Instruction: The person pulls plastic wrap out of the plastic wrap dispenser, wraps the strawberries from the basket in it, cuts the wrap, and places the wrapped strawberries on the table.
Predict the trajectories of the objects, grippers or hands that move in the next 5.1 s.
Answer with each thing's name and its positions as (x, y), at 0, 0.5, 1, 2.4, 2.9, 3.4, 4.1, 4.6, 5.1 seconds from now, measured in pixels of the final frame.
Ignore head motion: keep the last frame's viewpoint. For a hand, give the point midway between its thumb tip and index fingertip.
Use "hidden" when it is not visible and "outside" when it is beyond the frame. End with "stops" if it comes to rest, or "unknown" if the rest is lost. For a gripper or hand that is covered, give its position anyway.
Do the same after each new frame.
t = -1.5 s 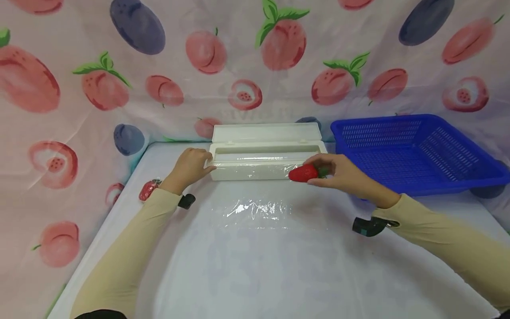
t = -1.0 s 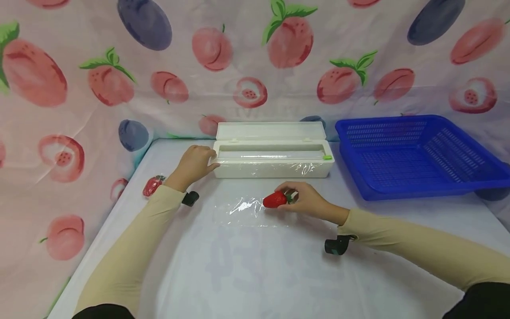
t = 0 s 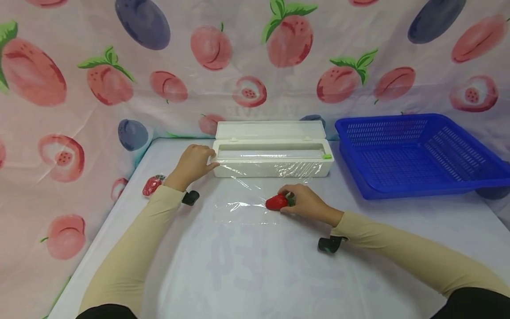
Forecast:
clear plastic wrap sheet: (265, 202) (265, 202) (274, 198) (279, 193) (282, 191) (278, 189) (275, 190) (276, 187) (276, 184)
left hand: (218, 161) (221, 156) (267, 216) (277, 198) (282, 203) (280, 202) (267, 191) (273, 198) (272, 195)
right hand: (281, 203) (286, 199) (305, 221) (300, 196) (302, 198) (286, 206) (282, 203) (282, 198) (282, 192)

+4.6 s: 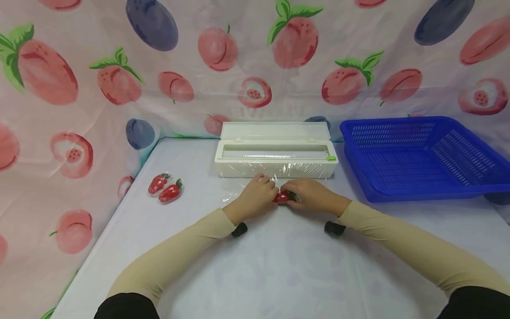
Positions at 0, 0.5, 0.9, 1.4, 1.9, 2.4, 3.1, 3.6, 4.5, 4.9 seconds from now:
red strawberry: (282, 197) (280, 193) (280, 195) (282, 189) (280, 186) (279, 182) stops
left hand: (276, 198) (276, 195) (276, 196) (278, 188) (278, 186) (274, 184) (268, 178) (266, 178) (267, 183) (271, 177)
right hand: (285, 198) (285, 192) (286, 196) (284, 191) (285, 187) (285, 182) (287, 180) (285, 179) (291, 180) (320, 157)

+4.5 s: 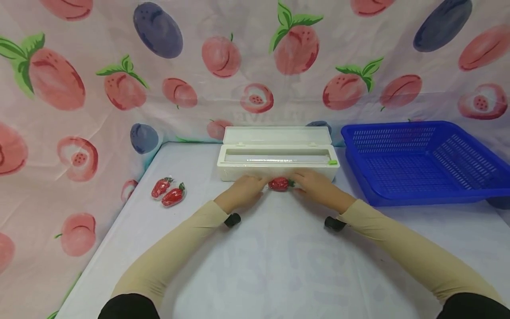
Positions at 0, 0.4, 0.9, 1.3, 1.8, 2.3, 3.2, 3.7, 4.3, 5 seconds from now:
green slide cutter: (333, 162) (333, 162) (333, 162) (333, 162) (329, 163) (324, 164) (306, 162) (274, 162) (246, 162) (228, 162)
left hand: (269, 187) (273, 181) (307, 163) (324, 161) (331, 163) (329, 163) (304, 161) (273, 162) (247, 162) (234, 161)
right hand: (292, 184) (321, 160) (319, 163) (322, 165) stops

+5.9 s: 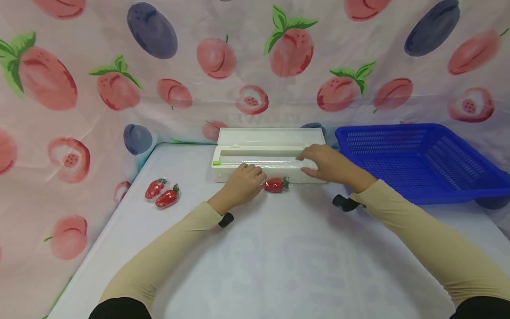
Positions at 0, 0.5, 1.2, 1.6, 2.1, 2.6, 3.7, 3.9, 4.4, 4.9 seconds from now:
red strawberry: (275, 185) (276, 186) (276, 188) (277, 190) (277, 203) (277, 210) (279, 213) (278, 211) (279, 210) (281, 208)
clear plastic wrap sheet: (275, 182) (275, 182) (276, 184) (276, 187) (275, 192) (276, 201) (277, 208) (277, 207) stops
left hand: (264, 180) (273, 182) (274, 183) (273, 187) (271, 202) (271, 211) (273, 214) (273, 212) stops
right hand: (301, 168) (283, 185) (282, 185) (282, 188) (282, 201) (286, 210) (285, 212) (284, 209) (283, 208) (287, 207)

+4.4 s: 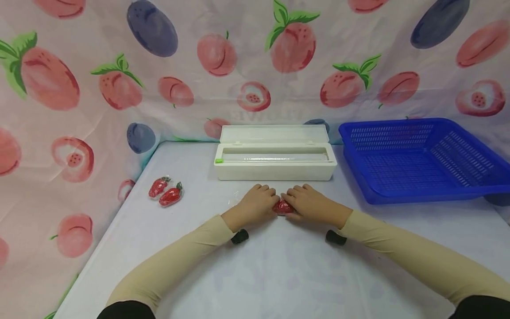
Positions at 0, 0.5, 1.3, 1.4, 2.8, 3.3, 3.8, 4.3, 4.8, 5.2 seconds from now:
left hand: (278, 208) (279, 208) (277, 198) (277, 199) (274, 202) (275, 201) (276, 199) (273, 198) (271, 199) (269, 200)

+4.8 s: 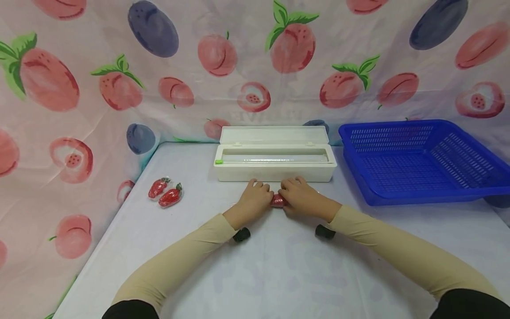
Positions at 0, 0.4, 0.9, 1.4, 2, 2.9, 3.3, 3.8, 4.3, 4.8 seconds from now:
left hand: (271, 200) (268, 201) (265, 200) (269, 204) (276, 199) (273, 197) (277, 199) (282, 204) (281, 200) (276, 201)
right hand: (284, 200) (283, 200) (284, 197) (283, 196) (282, 201) (295, 211) (291, 210) (286, 203) (282, 205) (284, 200)

